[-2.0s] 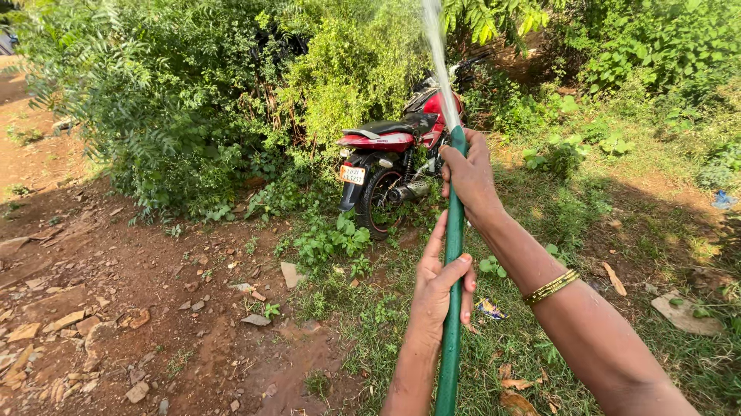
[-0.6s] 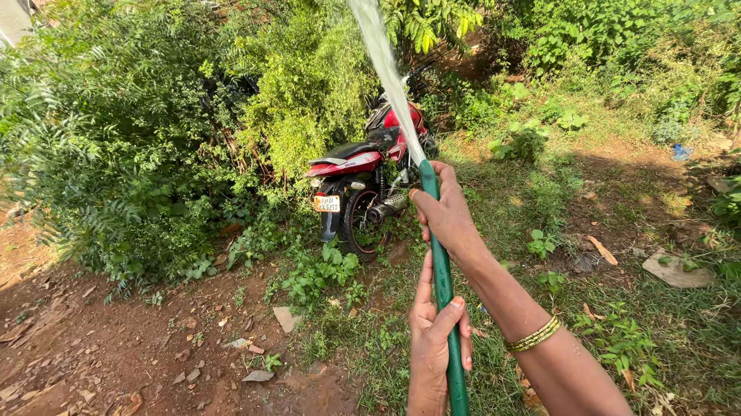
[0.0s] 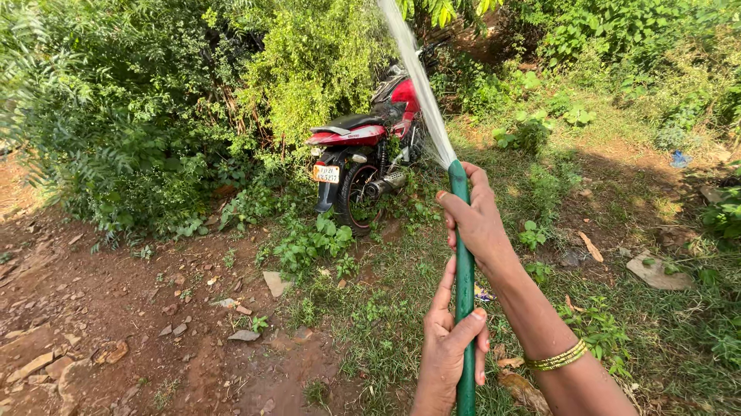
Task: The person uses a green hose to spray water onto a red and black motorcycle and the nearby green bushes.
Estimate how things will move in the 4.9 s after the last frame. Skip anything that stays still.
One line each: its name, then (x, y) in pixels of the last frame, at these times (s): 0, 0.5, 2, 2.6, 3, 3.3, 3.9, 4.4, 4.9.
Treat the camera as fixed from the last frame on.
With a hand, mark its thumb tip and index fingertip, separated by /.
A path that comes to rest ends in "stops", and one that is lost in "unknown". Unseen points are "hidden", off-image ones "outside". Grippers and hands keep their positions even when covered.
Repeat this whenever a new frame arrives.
green garden hose: (464, 288) (485, 318) (429, 268) (434, 273) (434, 279) (441, 282) (451, 294) (451, 293) (454, 284)
left hand: (481, 309)/(454, 262) (506, 350)/(475, 292) (429, 218)/(413, 176) (438, 231)/(422, 191) (432, 239)/(416, 200) (438, 245)/(420, 205) (450, 257)/(434, 213) (453, 258)/(433, 216) (460, 253)/(436, 211)
right hand: (439, 194)/(452, 169) (463, 216)/(477, 185) (395, 103)/(411, 83) (402, 128)/(417, 108) (394, 144)/(410, 121) (398, 150)/(412, 125) (416, 153)/(429, 126) (414, 156)/(426, 131) (420, 146)/(430, 124)

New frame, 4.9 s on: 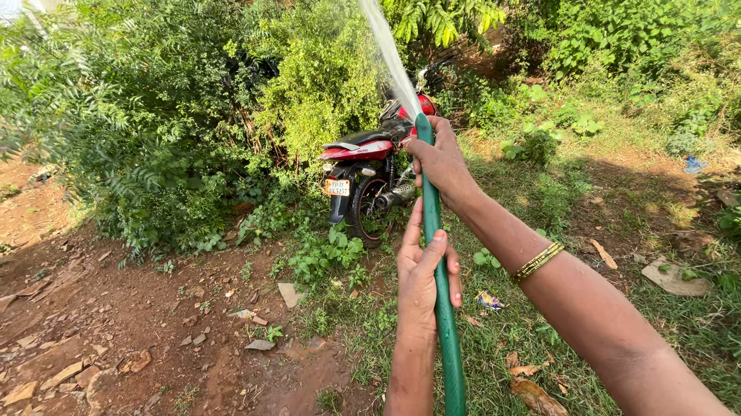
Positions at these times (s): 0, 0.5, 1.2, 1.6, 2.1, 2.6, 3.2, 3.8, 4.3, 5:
green garden hose: (440, 266) (439, 272) (435, 287) (435, 278) (433, 274) (429, 271) (431, 272) (430, 269) (427, 272) (433, 279)
left hand: (440, 232)/(422, 199) (442, 236)/(420, 198) (435, 249)/(417, 214) (434, 250)/(416, 212) (433, 246)/(414, 209) (431, 245)/(414, 212) (433, 245)/(415, 213) (432, 247)/(416, 213) (430, 251)/(411, 213) (436, 259)/(418, 214)
right hand: (407, 142)/(418, 123) (405, 145)/(415, 123) (400, 162)/(411, 142) (401, 158)/(411, 139) (401, 156)/(410, 137) (400, 161)/(409, 142) (401, 164)/(411, 144) (399, 163)/(408, 142) (395, 156)/(404, 137) (409, 152)/(420, 129)

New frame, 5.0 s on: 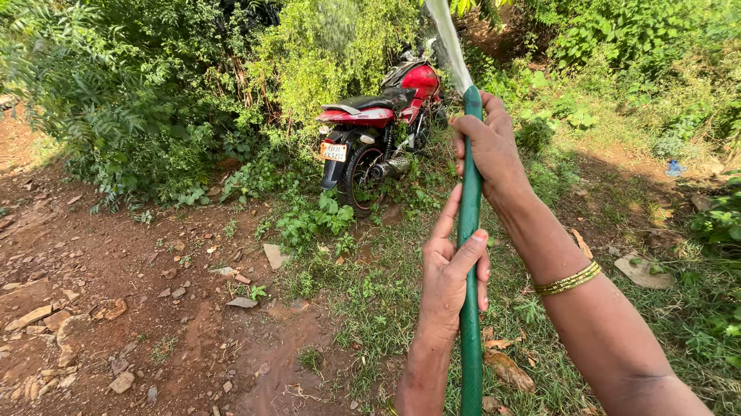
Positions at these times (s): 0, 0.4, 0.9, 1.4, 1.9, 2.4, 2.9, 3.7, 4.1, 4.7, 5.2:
green garden hose: (468, 251) (477, 262) (475, 251) (458, 250) (488, 203) (457, 205) (441, 205) (461, 200) (475, 206) (479, 210) (481, 208)
left hand: (483, 231)/(461, 185) (495, 248)/(474, 201) (495, 261)/(470, 208) (476, 235)/(449, 184) (513, 123)/(492, 77) (489, 95)/(480, 66) (479, 89)/(478, 65) (496, 94)/(485, 62) (511, 102)/(493, 68) (516, 112)/(495, 73) (516, 111)/(492, 74)
right hand: (455, 119)/(466, 97) (469, 136)/(478, 114) (471, 133)/(483, 104) (429, 120)/(440, 93) (473, 22)/(489, 0) (453, 17)/(469, 8) (446, 14)/(465, 11) (450, 24)/(469, 13) (458, 27)/(471, 11) (466, 31)/(480, 13) (461, 23)/(472, 11)

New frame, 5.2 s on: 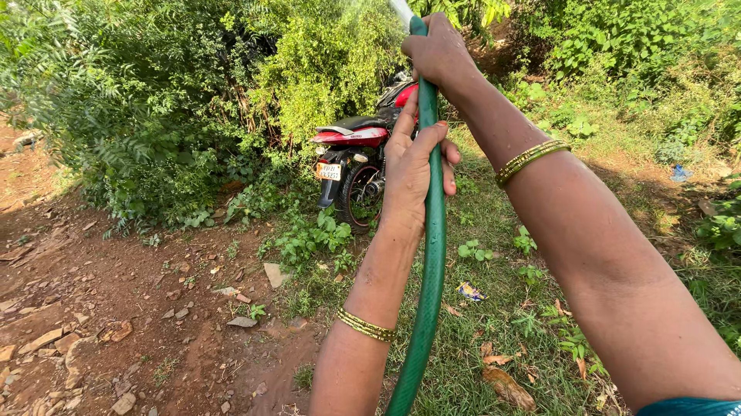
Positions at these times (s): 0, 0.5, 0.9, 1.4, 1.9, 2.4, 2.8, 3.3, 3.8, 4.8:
green garden hose: (435, 217) (457, 220) (466, 230) (466, 236) (471, 243) (465, 242) (467, 240) (467, 246) (468, 250) (456, 245)
left hand: (443, 123)/(427, 89) (459, 141)/(437, 104) (477, 153)/(459, 118) (480, 166)/(461, 127) (484, 177)/(459, 137) (476, 187)/(447, 143) (479, 189)/(454, 144) (483, 201)/(457, 154) (483, 205)/(457, 158) (469, 199)/(443, 157)
right hand: (408, 43)/(420, 31) (418, 46)/(429, 43) (445, 62)/(455, 59) (444, 75)/(449, 72) (444, 82)/(449, 78) (441, 88)/(445, 85) (445, 87)/(448, 85) (448, 95)/(451, 93) (442, 110)/(452, 98) (426, 115)/(441, 87)

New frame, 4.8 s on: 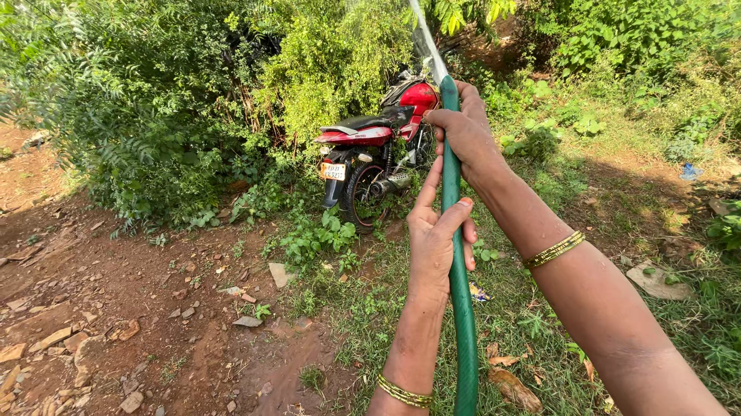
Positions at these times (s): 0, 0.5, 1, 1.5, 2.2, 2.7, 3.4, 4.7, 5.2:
green garden hose: (456, 246) (451, 245) (450, 248) (451, 252) (453, 253) (459, 255) (468, 259) (461, 272) (464, 270)
left hand: (468, 201)/(443, 158) (461, 203)/(437, 162) (459, 206)/(434, 163) (460, 208)/(436, 164) (462, 211)/(439, 168) (468, 210)/(448, 169) (478, 211)/(461, 173) (472, 224)/(455, 190) (476, 224)/(458, 187)
right hand: (427, 115)/(442, 87) (421, 123)/(436, 95) (421, 128)/(434, 101) (422, 132)/(435, 109) (426, 134)/(439, 107) (437, 134)/(450, 108) (448, 139)/(461, 115) (440, 159)/(452, 138) (442, 153)/(452, 130)

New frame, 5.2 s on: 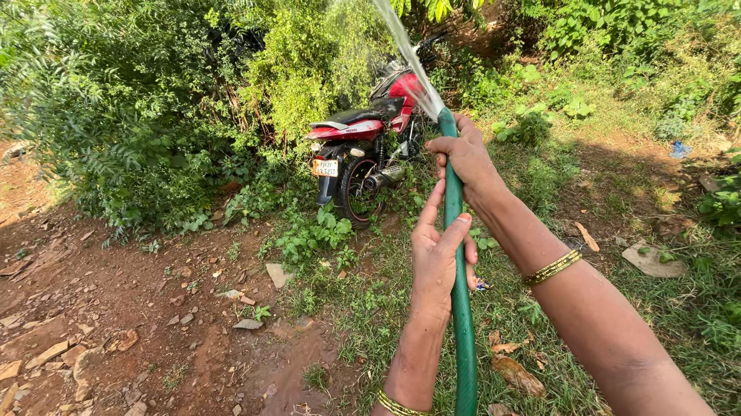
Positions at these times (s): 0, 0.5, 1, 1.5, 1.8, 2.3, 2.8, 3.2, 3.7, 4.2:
green garden hose: (459, 262) (448, 241) (390, 203) (410, 189) (416, 187) (421, 190) (425, 196) (433, 202) (444, 205) (436, 205)
left hand: (467, 216)/(447, 178) (459, 194)/(440, 155) (396, 76)/(387, 32) (415, 99)/(410, 56) (416, 108)/(403, 62) (420, 111)/(411, 66) (425, 117)/(413, 68) (430, 123)/(402, 75) (438, 120)/(404, 70) (441, 119)/(407, 67)
right hand: (429, 144)/(439, 120) (423, 116)/(435, 86) (392, 17)/outside (404, 16)/outside (395, 14)/outside (405, 12)/outside (408, 17)/outside (393, 34)/(403, 24) (390, 14)/(397, 31) (397, 2)/(402, 17)

